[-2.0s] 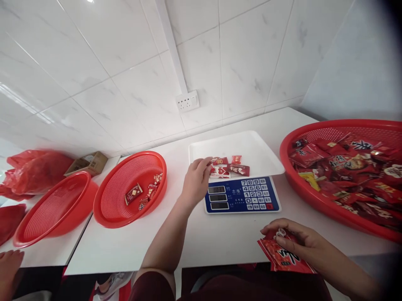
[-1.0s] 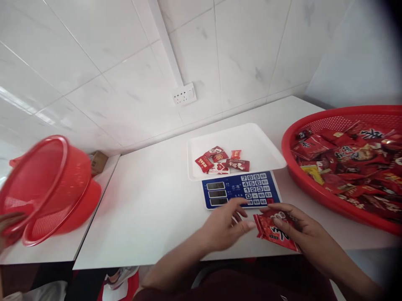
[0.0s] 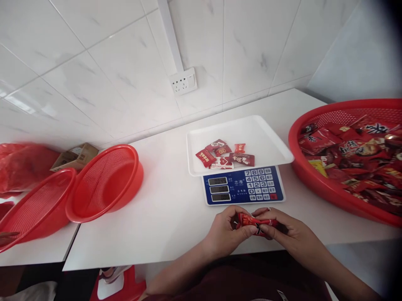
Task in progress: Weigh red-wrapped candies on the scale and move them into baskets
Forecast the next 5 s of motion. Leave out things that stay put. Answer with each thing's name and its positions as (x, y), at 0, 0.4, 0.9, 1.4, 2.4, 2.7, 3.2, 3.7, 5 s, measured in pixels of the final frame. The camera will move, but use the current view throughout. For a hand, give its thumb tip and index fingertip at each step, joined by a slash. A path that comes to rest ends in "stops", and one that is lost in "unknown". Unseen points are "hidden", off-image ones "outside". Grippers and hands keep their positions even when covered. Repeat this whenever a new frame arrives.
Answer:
large red snack packet: (256, 222) (258, 225) (257, 226) (254, 229) (222, 148) (227, 147) stops
dark red candy with checkered ends: hidden hidden hidden hidden (269, 233) (270, 232) (270, 232) (262, 222) (258, 221)
left hand: (258, 228)/(250, 219) (261, 230)/(254, 227) (257, 226)/(251, 230) (253, 225)/(247, 216) (218, 150)/(222, 145) (223, 146)/(229, 145) (217, 157)/(228, 149) (245, 221)/(241, 207) (218, 157)/(232, 149)
right hand: (259, 222)/(254, 226) (261, 224)/(258, 231) (258, 224)/(251, 222) (256, 223)/(255, 229) (269, 221)/(259, 216) (268, 224)/(258, 219) (267, 224)/(258, 218) (261, 220)/(251, 205) (258, 220)/(252, 221)

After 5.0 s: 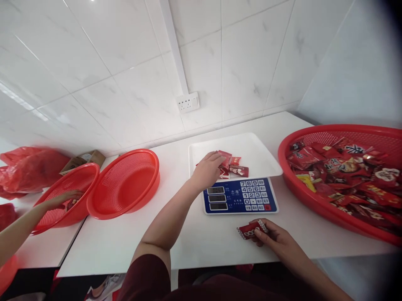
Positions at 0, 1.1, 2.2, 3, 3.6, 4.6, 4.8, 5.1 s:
dark red candy with checkered ends: (252, 229) (256, 230) (241, 232) (243, 236) (242, 236) (244, 238) (244, 240) (246, 242)
small red plastic basket: (124, 183) (124, 183) (124, 183) (143, 179) stops
small handful of red-wrapped candies: (209, 165) (209, 165) (209, 165) (209, 165) (209, 164) (163, 162) (159, 169) (153, 181)
left hand: (216, 167)/(229, 161) (226, 160)/(229, 160) (236, 237)/(235, 233) (181, 180)/(174, 170) (210, 174)/(211, 160) (169, 155)/(170, 154) (194, 163)/(191, 153) (249, 178)/(245, 159)
right hand: (252, 227)/(247, 230) (256, 229)/(249, 233) (240, 234)/(238, 240) stops

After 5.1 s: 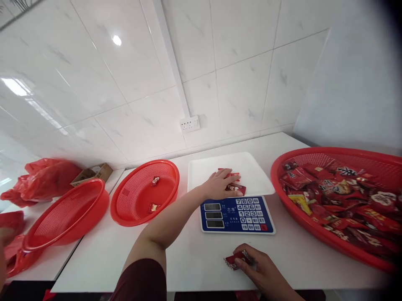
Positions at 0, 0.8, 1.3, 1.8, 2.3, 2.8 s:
dark red candy with checkered ends: (237, 260) (236, 259) (236, 258) (236, 259) (244, 195) (236, 175)
handful of assorted red candies: (234, 185) (229, 172) (225, 177) (190, 170) (176, 183) (158, 200)
left hand: (243, 195)/(240, 177) (235, 174)/(229, 173) (235, 177)/(233, 172) (191, 167)/(192, 165) (174, 179)/(172, 174) (215, 199)/(219, 193)
right hand: (233, 256)/(233, 260) (233, 257)/(234, 262) (233, 256)/(234, 261) (233, 257)/(234, 262) (240, 202)/(235, 189) (335, 208)/(323, 189)

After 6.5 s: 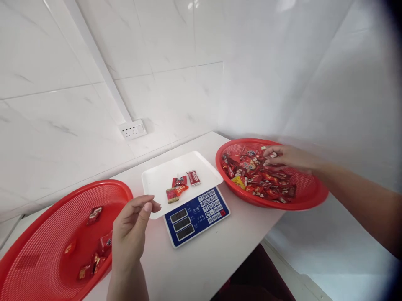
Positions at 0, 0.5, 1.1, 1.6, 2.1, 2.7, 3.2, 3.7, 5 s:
bunch of red snack packets: (270, 156) (232, 166) (180, 179) (180, 189) (182, 189) (185, 192) (182, 194) stops
left hand: (150, 203)/(151, 196) (103, 223)/(109, 217) (79, 232)/(86, 227) (85, 230)/(91, 223) (89, 228)/(94, 221) (91, 228)/(96, 222) (97, 226)/(102, 220) (99, 224)/(104, 218) (112, 219)/(117, 212)

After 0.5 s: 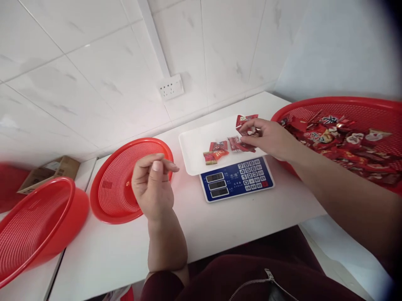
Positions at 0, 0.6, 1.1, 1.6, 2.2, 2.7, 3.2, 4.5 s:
bunch of red snack packets: (322, 118) (236, 131) (234, 142) (237, 144) (243, 145) (241, 146) (233, 151) (236, 147)
left hand: (158, 162)/(162, 158) (140, 165)/(144, 163) (144, 165)/(148, 160) (147, 163)/(151, 159) (149, 164)/(153, 160) (153, 163)/(157, 159) (154, 163)/(158, 158) (165, 160)/(168, 156)

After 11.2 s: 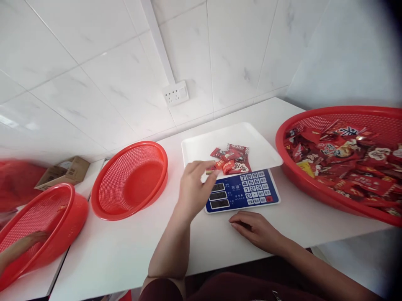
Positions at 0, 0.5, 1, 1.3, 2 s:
bunch of red snack packets: (239, 165) (239, 165) (249, 156) (237, 161) (239, 151)
shiny bright red candy: (228, 167) (229, 156) (222, 152) (218, 150) (209, 145)
left hand: (216, 171)/(216, 164) (230, 165)/(228, 165) (271, 164)/(258, 136) (243, 174)/(234, 149) (209, 146)/(208, 145)

